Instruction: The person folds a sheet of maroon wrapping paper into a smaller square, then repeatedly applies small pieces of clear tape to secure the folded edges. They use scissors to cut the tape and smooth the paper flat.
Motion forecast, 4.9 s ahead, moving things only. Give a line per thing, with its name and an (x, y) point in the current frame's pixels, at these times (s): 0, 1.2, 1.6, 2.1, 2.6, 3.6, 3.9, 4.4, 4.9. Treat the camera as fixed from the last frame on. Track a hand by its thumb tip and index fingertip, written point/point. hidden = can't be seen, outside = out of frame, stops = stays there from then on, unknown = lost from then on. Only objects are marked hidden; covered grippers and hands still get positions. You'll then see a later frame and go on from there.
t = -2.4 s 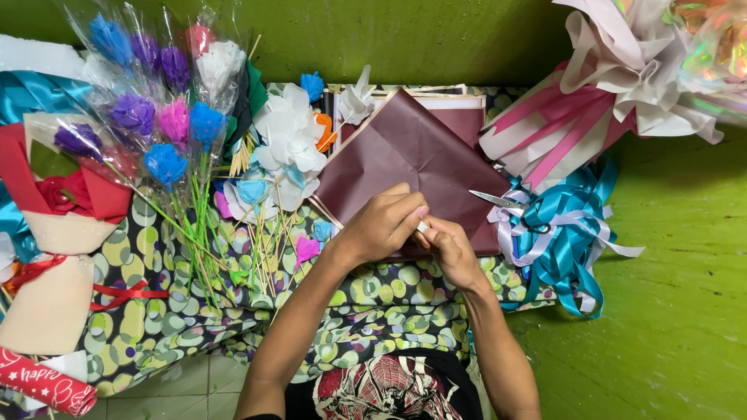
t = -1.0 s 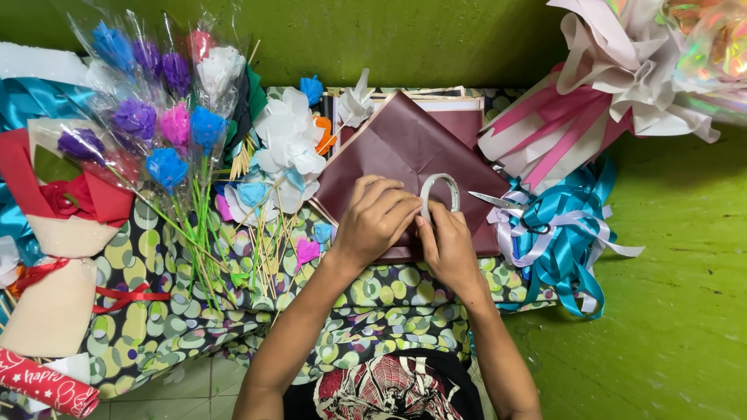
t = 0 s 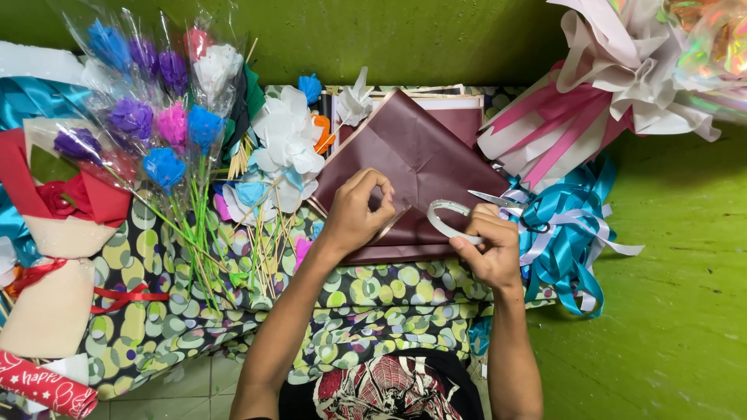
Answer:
roll of clear tape: (454, 222) (423, 204) (420, 201) (419, 203) (414, 202) (435, 166) stops
black-handled scissors: (507, 203) (513, 208) (548, 205) (474, 214) (457, 183) (460, 175) (454, 184) stops
left hand: (390, 197)/(385, 197) (408, 209)/(404, 209) (401, 204)/(400, 206) (401, 196)/(402, 197) (399, 193)/(393, 193) (392, 191)/(387, 193) (390, 197)/(386, 199) (391, 202)/(393, 209) (386, 225)/(388, 198)
right hand: (448, 237)/(468, 252) (551, 223)/(550, 211) (598, 209)/(586, 211) (505, 240)/(513, 197) (495, 196)/(494, 161) (493, 182)/(495, 168) (480, 193)/(476, 185) (404, 231)/(409, 202) (410, 213)/(409, 210)

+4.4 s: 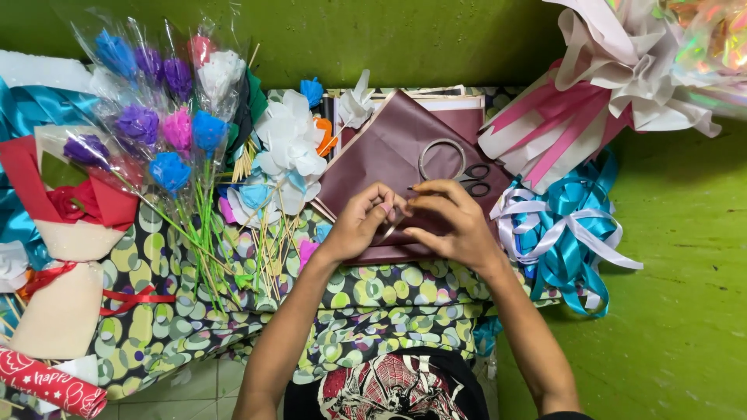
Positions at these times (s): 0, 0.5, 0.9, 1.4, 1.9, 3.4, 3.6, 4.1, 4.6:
left hand: (392, 201)/(394, 209) (388, 225)/(389, 198) (416, 223)/(416, 203) (391, 212)/(395, 209) (390, 220)/(394, 216) (391, 230)/(384, 222) (391, 230)/(383, 224) (387, 229)/(378, 220) (394, 219)/(389, 214)
right hand: (406, 230)/(410, 202) (411, 212)/(410, 209) (417, 209)/(414, 208) (409, 216)/(401, 209) (409, 230)/(404, 226) (405, 234)/(411, 237) (403, 237)/(410, 239) (408, 235)/(424, 236) (435, 213)/(446, 216)

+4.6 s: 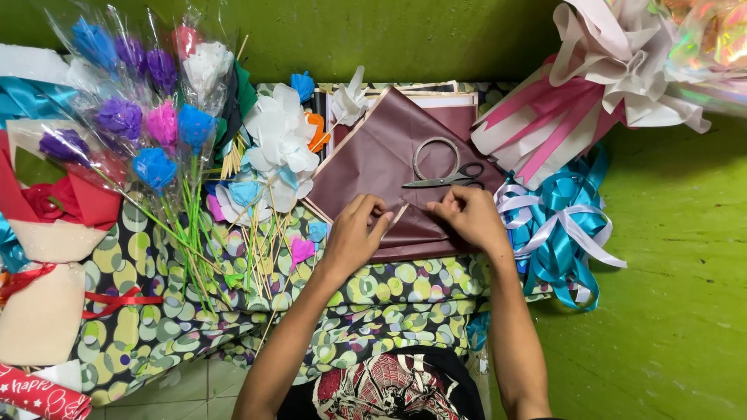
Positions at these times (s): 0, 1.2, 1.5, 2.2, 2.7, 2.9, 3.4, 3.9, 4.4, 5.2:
roll of clear tape: (437, 161) (437, 161) (437, 161) (437, 161) (439, 181) (417, 195) (410, 190) (401, 193) (385, 205) (391, 207)
black-handled scissors: (447, 181) (447, 181) (447, 181) (446, 182) (459, 196) (442, 207) (428, 204) (425, 208) (444, 201) (455, 190)
left hand: (390, 216)/(385, 211) (420, 238)/(414, 209) (404, 249)/(406, 216) (408, 241)/(408, 228) (417, 213)/(407, 184) (428, 221)/(396, 176) (411, 211)/(403, 200) (369, 175)/(367, 178) (388, 173)/(382, 173) (390, 179)/(387, 175)
right hand: (431, 210)/(442, 213) (431, 235)/(440, 226) (434, 235)/(440, 226) (450, 188)/(454, 174) (454, 203)/(456, 197) (432, 217)/(432, 211) (423, 215)/(426, 206) (416, 214)/(417, 207) (447, 207)/(453, 200) (483, 202)/(486, 194)

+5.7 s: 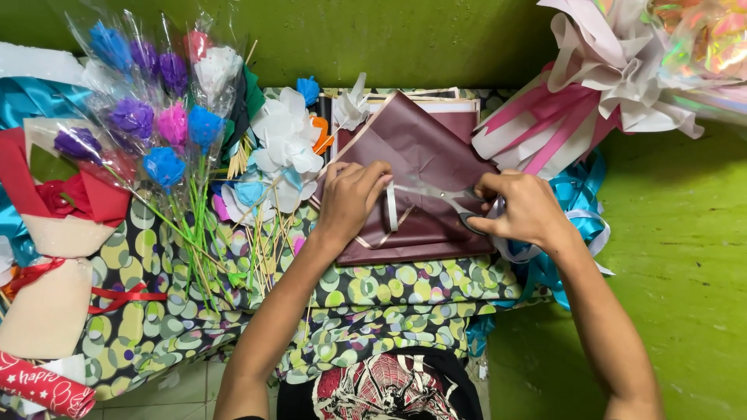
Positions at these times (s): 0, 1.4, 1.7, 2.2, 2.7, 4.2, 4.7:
roll of clear tape: (391, 208) (405, 208) (408, 208) (439, 170) (420, 182) stops
black-handled scissors: (448, 198) (450, 187) (451, 189) (474, 175) stops
left hand: (390, 179)/(389, 174) (395, 178)/(398, 175) (398, 178)/(400, 176) (396, 179)/(394, 179) (432, 201)/(430, 201) (442, 222)/(437, 220) (442, 231)/(435, 230)
right hand: (470, 222)/(484, 199) (475, 203)/(484, 184) (478, 203)/(488, 188) (492, 191)/(497, 176) (449, 205)/(441, 216) (453, 220)/(447, 217) (447, 225)/(447, 224)

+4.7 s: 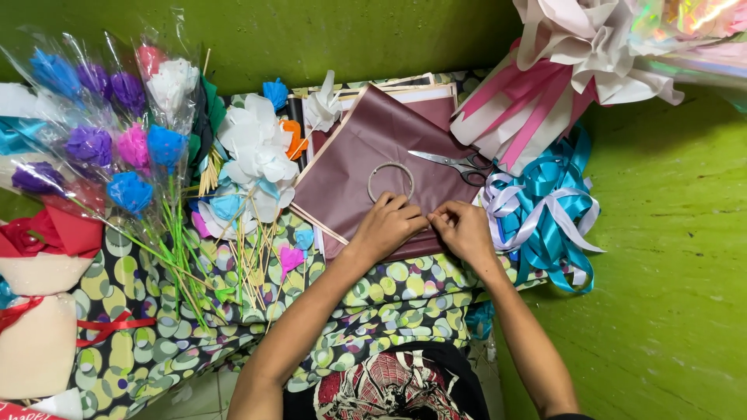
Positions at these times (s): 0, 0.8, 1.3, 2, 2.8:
black-handled scissors: (455, 163) (455, 163) (455, 163) (455, 163) (430, 167)
left hand: (427, 225)/(421, 224) (423, 229)/(417, 228) (423, 231)/(419, 228) (375, 226)/(376, 221) (377, 211)/(376, 210)
right hand: (433, 218)/(433, 217) (435, 218)/(439, 215) (443, 207)/(448, 208) (423, 208)/(433, 202) (427, 179)/(431, 167)

